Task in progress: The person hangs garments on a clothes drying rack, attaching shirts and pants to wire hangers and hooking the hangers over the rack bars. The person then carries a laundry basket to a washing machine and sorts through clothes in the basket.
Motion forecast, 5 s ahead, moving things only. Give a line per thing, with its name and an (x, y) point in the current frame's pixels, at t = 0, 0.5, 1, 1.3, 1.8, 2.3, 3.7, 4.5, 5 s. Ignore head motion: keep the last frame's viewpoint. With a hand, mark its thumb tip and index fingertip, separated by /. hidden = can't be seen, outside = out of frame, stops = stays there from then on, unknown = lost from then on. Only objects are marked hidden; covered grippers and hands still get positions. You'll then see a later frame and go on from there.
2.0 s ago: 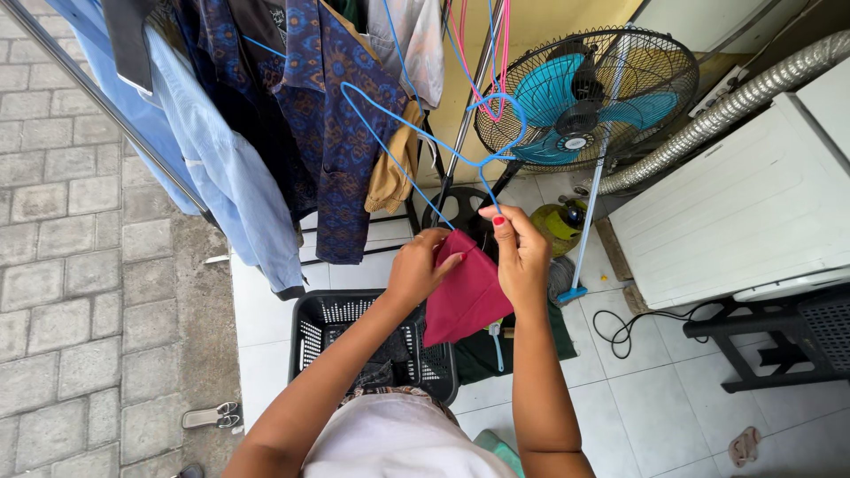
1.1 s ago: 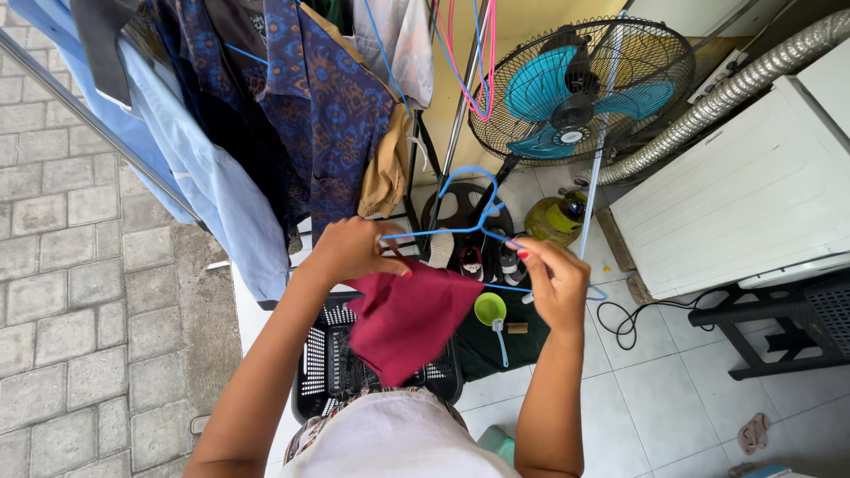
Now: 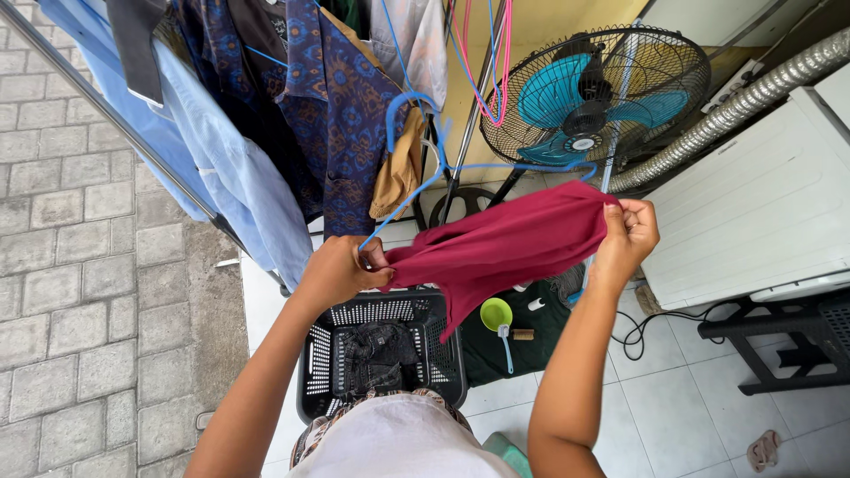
maroon cloth: (502, 250) (450, 287) (463, 297) (471, 302) (501, 272) (497, 275) (474, 254) (423, 132) (425, 149)
blue wire hanger: (452, 179) (490, 228) (607, 185) (613, 195) (641, 170) (626, 184) (524, 125) (450, 21) hidden
left hand: (387, 273)/(374, 269) (393, 285)/(391, 275) (404, 251)/(421, 249) (398, 246)/(409, 255) (409, 269)/(408, 241) (439, 200)/(436, 189) (388, 134)/(387, 126) (394, 145)/(394, 129) (400, 335)/(417, 312)
right hand: (609, 195)/(613, 201) (531, 252)/(542, 231) (661, 223)/(651, 222) (685, 235)/(682, 229) (677, 222)/(679, 214) (678, 233)/(677, 225) (591, 220)/(590, 192) (459, 91)/(459, 46) (446, 316)/(446, 297)

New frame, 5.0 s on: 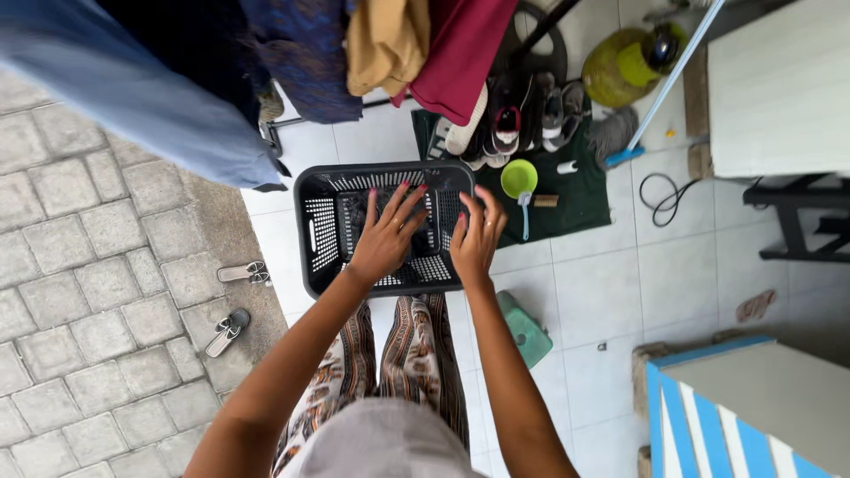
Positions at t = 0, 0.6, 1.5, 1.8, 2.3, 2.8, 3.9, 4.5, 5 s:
dark gray denim shorts: (388, 223) (388, 223) (395, 247) (408, 237) (391, 211) (367, 208) (430, 280) (417, 253) (444, 262)
blue wire hanger: outside outside outside outside outside hidden (465, 304) (447, 305) (447, 323)
left hand: (405, 235)/(426, 209) (380, 274)/(378, 251) (368, 260)/(369, 248) (416, 256)/(396, 235) (364, 187)/(333, 164) (341, 186)/(307, 164) (441, 222)/(447, 197) (370, 293)/(338, 261) (383, 260)/(360, 258)
right hand: (462, 216)/(464, 195) (407, 258)/(403, 244) (406, 294)/(415, 289) (437, 302)/(444, 246) outside outside (511, 288)/(510, 276) (490, 252)/(481, 246) (541, 293)/(511, 231)

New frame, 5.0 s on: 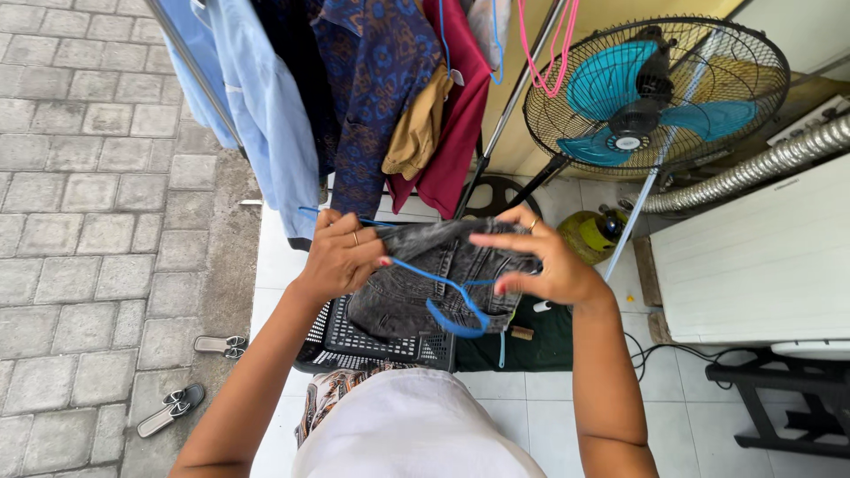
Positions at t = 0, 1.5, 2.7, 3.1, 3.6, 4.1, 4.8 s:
dark gray denim shorts: (432, 276) (429, 309) (432, 227) (452, 205) (462, 218) (494, 191) (462, 323)
blue wire hanger: (432, 266) (443, 281) (449, 325) (456, 325) (451, 281) (468, 295) (475, 265)
left hand: (391, 260)/(376, 256) (396, 271)/(378, 280) (450, 143)/(450, 150) (456, 110)/(478, 103) (501, 74)/(528, 40) (513, 64)/(548, 36) (328, 106)/(351, 105)
right hand: (496, 298)/(479, 244) (507, 286)/(495, 256) (496, 350)/(483, 343) (502, 356)/(484, 349) (536, 338)/(519, 333) (502, 308)/(489, 297) (507, 270)/(511, 264)

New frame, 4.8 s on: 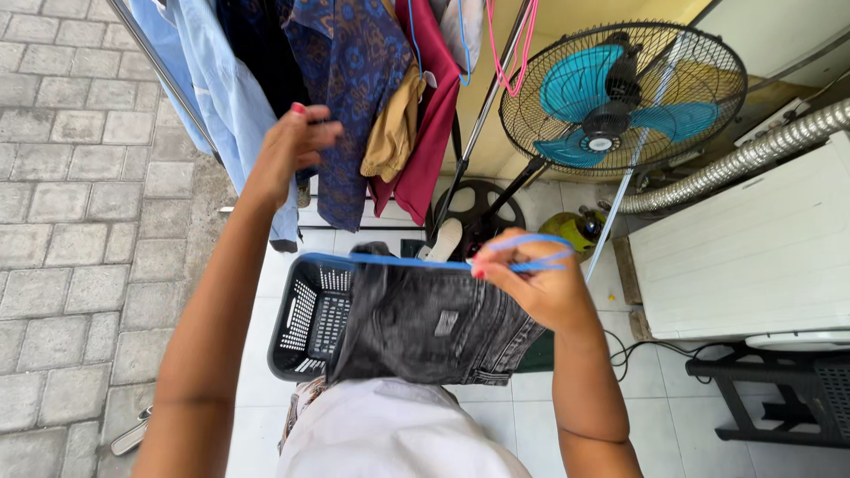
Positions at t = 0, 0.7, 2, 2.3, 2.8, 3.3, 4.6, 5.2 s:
dark gray denim shorts: (438, 323) (446, 270) (479, 174) (490, 116) (479, 53) (485, 98) (485, 98) hidden
blue wire hanger: (452, 266) (473, 233) (522, 66) outside outside (539, 93) hidden hidden
left hand: (300, 109)/(324, 109) (466, 289)/(458, 265) (428, 104)/(452, 50) (423, 99)/(439, 60) (418, 127)/(435, 104) (367, 225)/(358, 185) (631, 329)/(643, 294) (812, 421)/(826, 387)
right hand: (480, 268)/(484, 262) (521, 255)/(521, 232) (571, 117)/(563, 94) outside (540, 12)/outside (502, 267)/(527, 252) (713, 373)/(764, 375) outside

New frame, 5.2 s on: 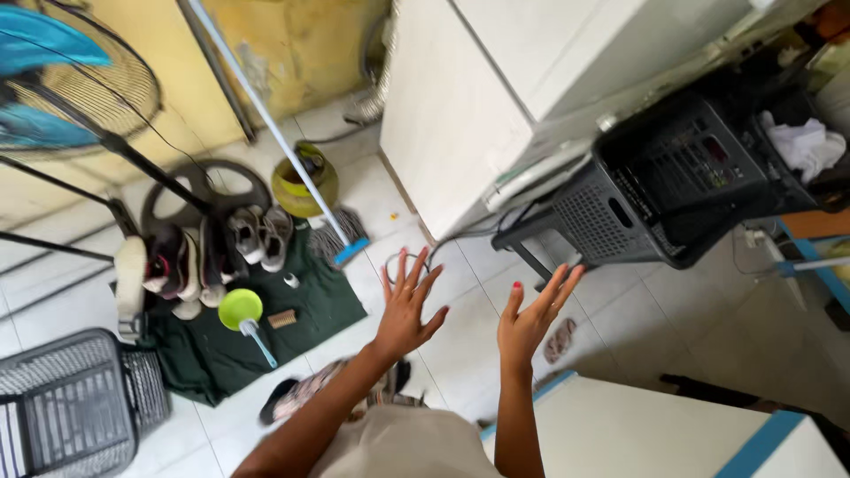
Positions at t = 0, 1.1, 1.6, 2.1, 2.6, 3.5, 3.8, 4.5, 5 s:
black laundry basket with yellow sticker: (671, 179) (671, 179) (628, 199) (614, 204) (739, 203) outside outside (817, 297) (810, 303)
left hand: (446, 309)/(441, 268) (595, 232)/(573, 196) (569, 248)/(542, 223) (556, 250)/(531, 223) (722, 182)/(732, 144) (824, 223)/(836, 195) (828, 226)/(829, 197) (802, 216)/(803, 197) (795, 211)/(794, 193)
right hand: (520, 286)/(568, 265) (657, 207)/(685, 183) (656, 232)/(676, 210) (691, 216)/(719, 195) (783, 218)/(825, 202) outside outside outside outside

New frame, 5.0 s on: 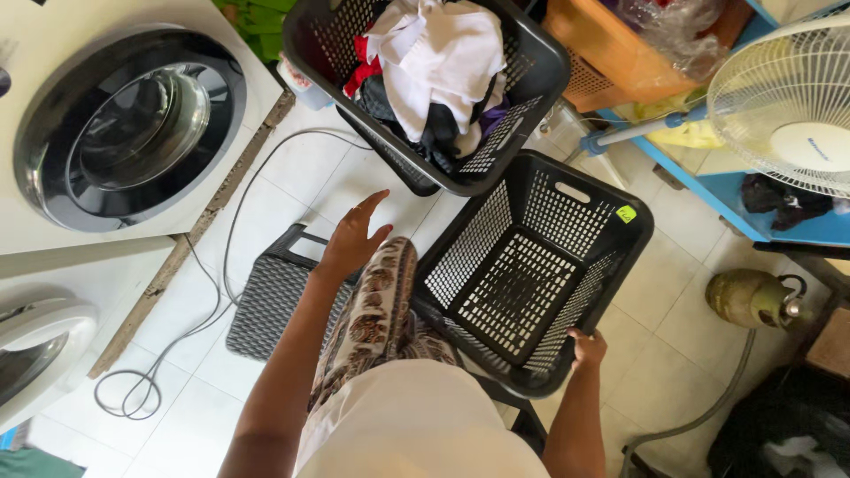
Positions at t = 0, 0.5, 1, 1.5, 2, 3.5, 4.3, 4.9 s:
black laundry basket with yellow sticker: (531, 272) (527, 269) (508, 240) (524, 263) stops
black laundry basket of clothes: (428, 80) (428, 80) (428, 80) (428, 80) (440, 89) (433, 101) (400, 175) (369, 171)
left hand: (389, 229)/(385, 190) (382, 212)/(381, 178) (387, 174)/(399, 157) (352, 175)/(365, 167) (263, 168)/(265, 154) (276, 149)/(279, 132) (297, 192)/(303, 158) (263, 218)/(272, 184)
right hand: (565, 316)/(576, 310) (566, 309)/(582, 310) (528, 263)/(545, 264) (517, 234)/(537, 237) (376, 139)/(398, 118) (387, 179)/(411, 175) (436, 243)/(437, 251) (440, 243)/(437, 251)

